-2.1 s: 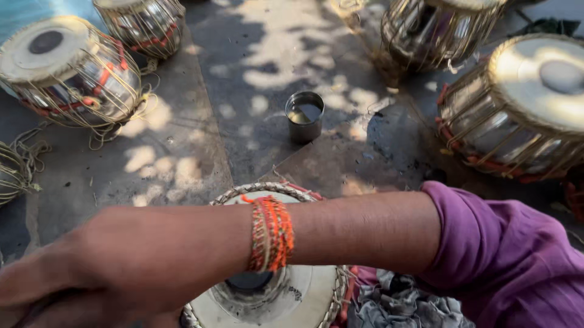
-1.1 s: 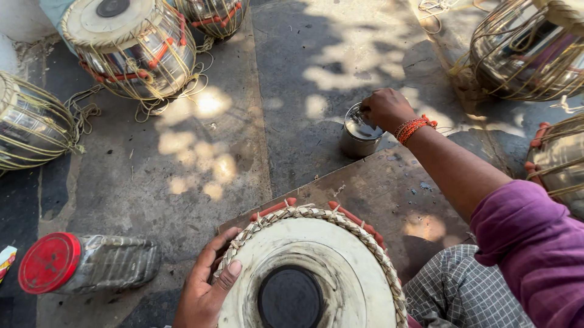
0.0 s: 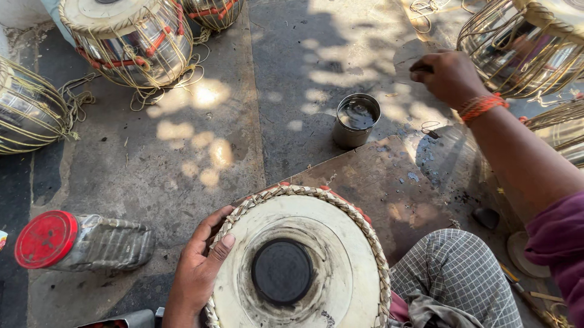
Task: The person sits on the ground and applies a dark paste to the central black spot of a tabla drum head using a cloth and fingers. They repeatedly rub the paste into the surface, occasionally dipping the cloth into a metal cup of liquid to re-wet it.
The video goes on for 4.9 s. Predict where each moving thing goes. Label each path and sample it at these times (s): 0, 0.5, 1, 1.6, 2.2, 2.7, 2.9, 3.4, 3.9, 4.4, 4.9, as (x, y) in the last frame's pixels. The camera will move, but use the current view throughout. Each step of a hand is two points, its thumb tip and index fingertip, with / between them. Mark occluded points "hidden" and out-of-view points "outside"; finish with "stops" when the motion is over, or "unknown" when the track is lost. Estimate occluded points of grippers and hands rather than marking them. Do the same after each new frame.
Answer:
tabla drum with cream head and braided rim: (297, 269) (299, 288) (297, 287) (295, 286) (298, 284) (304, 275) (300, 280) (302, 279) (304, 277) (305, 275) (309, 274)
small dark rubbing piece: (421, 67) (448, 165) (328, 193) hidden hidden (364, 233) (344, 222) (345, 222) (346, 223) (347, 223) (356, 228)
left hand: (231, 236)/(231, 210) (225, 225)/(224, 207) (250, 208)/(250, 186) (254, 215)/(252, 189) (252, 213)/(249, 188) (245, 214)/(230, 198) (256, 209)/(247, 184) (256, 215)/(255, 191) (250, 207)/(251, 185) (253, 207)/(250, 186) (255, 211)/(256, 192)
right hand: (401, 70)/(409, 63) (432, 166)/(431, 154) (318, 204)/(309, 192) (291, 232)/(282, 226) (324, 233)/(316, 223) (348, 238)/(343, 224) (331, 230)/(325, 219) (301, 238)/(289, 228) (342, 266)/(338, 255) (334, 230)/(329, 218) (332, 247)/(322, 235)

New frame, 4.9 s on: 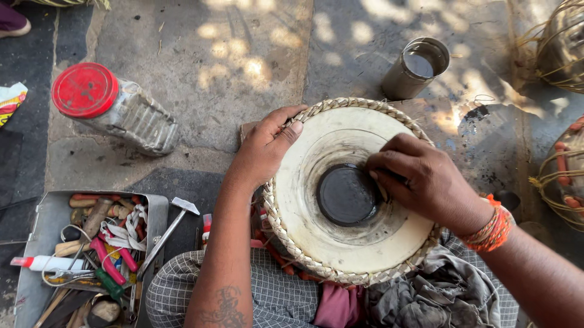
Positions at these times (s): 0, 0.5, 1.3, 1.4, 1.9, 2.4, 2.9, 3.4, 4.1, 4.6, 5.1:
tabla drum with cream head and braided rim: (353, 193) (351, 187) (345, 192) (344, 192) (336, 189) (370, 198) stops
grey cloth rag: (431, 292) (431, 292) (431, 292) (431, 292) (431, 292) (410, 301) outside (421, 317) (380, 290) (310, 262) (338, 279)
small dark rubbing piece: (408, 164) (414, 171) (464, 140) (458, 134) (433, 158) stops
left hand: (302, 125)/(305, 108) (287, 123)/(277, 123) (288, 127)/(290, 108) (284, 126)/(286, 108) (263, 120)/(267, 109) (404, 277)/(410, 246) outside (422, 301)/(415, 305) (332, 220)/(341, 227) (185, 224)/(192, 214) (257, 256)/(266, 254)
right hand: (376, 178)/(369, 164) (395, 172)/(396, 159) (463, 144)/(459, 134) (448, 135)/(445, 125) (443, 175)/(449, 166) (443, 305)/(435, 292) outside/(444, 296) (504, 307)/(474, 259) outside (497, 260)/(499, 255) (504, 210)/(531, 187)

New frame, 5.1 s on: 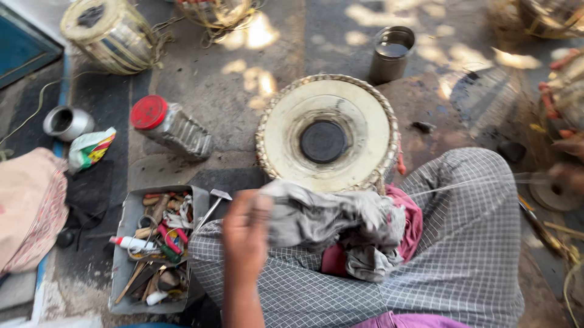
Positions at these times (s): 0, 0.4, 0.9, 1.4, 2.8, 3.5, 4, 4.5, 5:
tabla drum with cream head and braided rim: (328, 138) (328, 138) (328, 138) (328, 138) (332, 150) (329, 135) (332, 132) (332, 132) (331, 142)
grey cloth rag: (333, 223) (389, 219) (384, 219) (417, 223) (410, 237) (398, 222) (395, 223) (429, 203) (419, 238)
left hand: (261, 202)/(271, 205) (374, 246)/(357, 208) (362, 215)/(369, 219) (402, 228)/(401, 222) (289, 124)/(285, 107) (289, 155)/(266, 143) (374, 177)/(371, 191) (434, 226)/(439, 224) (277, 104)/(270, 87)
right hand: (508, 161)/(531, 134) (435, 184)/(414, 172) (452, 192)/(464, 145) (449, 219)/(424, 205) (400, 185)/(376, 169) (440, 195)/(410, 199) (431, 204)/(412, 205) (497, 215)/(453, 191) (443, 193)/(439, 170)

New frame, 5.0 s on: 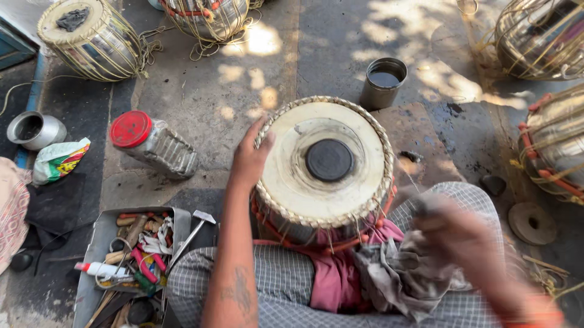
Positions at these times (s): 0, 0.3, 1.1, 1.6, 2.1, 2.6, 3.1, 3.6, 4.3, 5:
tabla drum with cream head and braided rim: (324, 171) (324, 182) (320, 182) (324, 185) (326, 181) (321, 181) stops
grey cloth rag: (406, 269) (394, 257) (394, 241) (394, 257) (399, 258) (394, 270) (385, 268) (453, 293) (399, 258) (391, 256)
left hand: (270, 129)/(263, 110) (267, 142)/(253, 134) (275, 145)/(278, 131) (273, 145)/(276, 134) (265, 167)/(251, 152) (371, 245)/(373, 251) (360, 231)/(358, 239) (266, 161)/(264, 164) (259, 143)/(246, 132) (281, 148)/(280, 131)
right hand: (432, 227)/(428, 204) (372, 180)/(363, 165) (375, 174)/(355, 161) (386, 198)/(366, 179) (411, 230)/(389, 218) (418, 255)/(410, 248) (417, 286)/(386, 271) (423, 305)/(392, 281) (374, 172)/(359, 149) (374, 186)/(357, 172)

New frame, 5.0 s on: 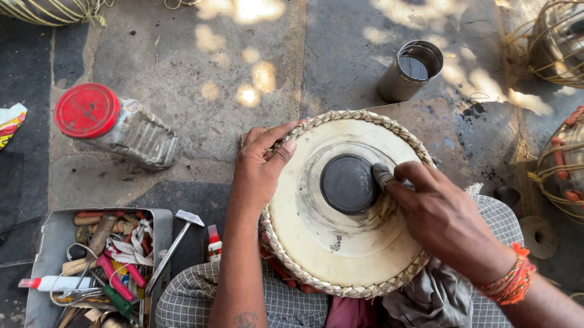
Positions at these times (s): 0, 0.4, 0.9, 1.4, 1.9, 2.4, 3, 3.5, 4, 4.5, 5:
tabla drum with cream head and braided rim: (349, 204) (347, 196) (374, 214) (374, 214) (374, 214) (351, 193) (352, 200) (355, 200) (350, 193) stops
grey cloth rag: (427, 292) (429, 306) outside (456, 319) (471, 322) (456, 309) (447, 298) (443, 301) outside outside (464, 312)
left hand: (295, 145)/(294, 124) (278, 142)/(273, 123) outside/(476, 299) (452, 282)/(438, 289) (323, 195)/(304, 174) (266, 180)/(252, 166) (290, 151)/(287, 127) (287, 151)/(286, 129) (319, 212)/(296, 177) (448, 302)/(438, 304) (442, 312)/(415, 305)
right hand: (408, 204)/(387, 185) (402, 249)/(373, 229) (541, 317)/(482, 306) (470, 326)/(433, 301) (500, 293)/(469, 264) (442, 233)/(424, 205) (382, 189)/(353, 164) (395, 229)/(377, 209) (505, 309)/(463, 303) outside/(438, 303) (482, 262)/(449, 220)

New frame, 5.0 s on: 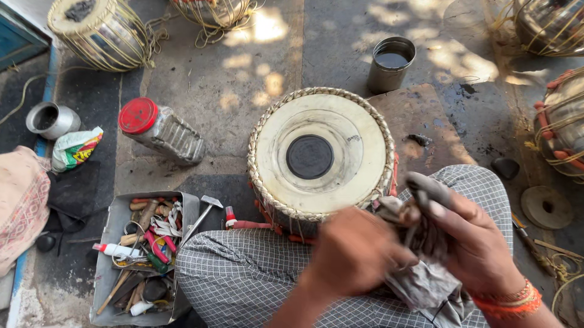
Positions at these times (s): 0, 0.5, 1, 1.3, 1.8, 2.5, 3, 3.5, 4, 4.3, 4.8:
tabla drum with cream head and braided rim: (321, 160) (340, 166) (335, 166) (334, 165) (334, 166) (325, 156) (325, 156) (324, 160) (337, 171) stops
grey cloth rag: (424, 251) (411, 246) (403, 236) (410, 246) (406, 262) (430, 262) (402, 259) (411, 261) (412, 240) (410, 240) (413, 260)
left hand: (404, 251)/(381, 248) (282, 127)/(268, 116) (286, 132)/(286, 112) (285, 133)/(285, 114) (282, 131)/(280, 114) (396, 238)/(394, 239) (348, 209)/(349, 219) (274, 123)/(266, 115) (285, 128)/(282, 114) stops
right hand: (437, 205)/(411, 176) (378, 151)/(371, 141) (371, 168)/(346, 152) (385, 184)/(362, 164) (378, 211)/(364, 192) (446, 236)/(424, 243) (428, 269)/(407, 267) (398, 202)/(388, 194) (379, 154)/(361, 144) (381, 163)/(352, 148) (391, 188)/(374, 169)

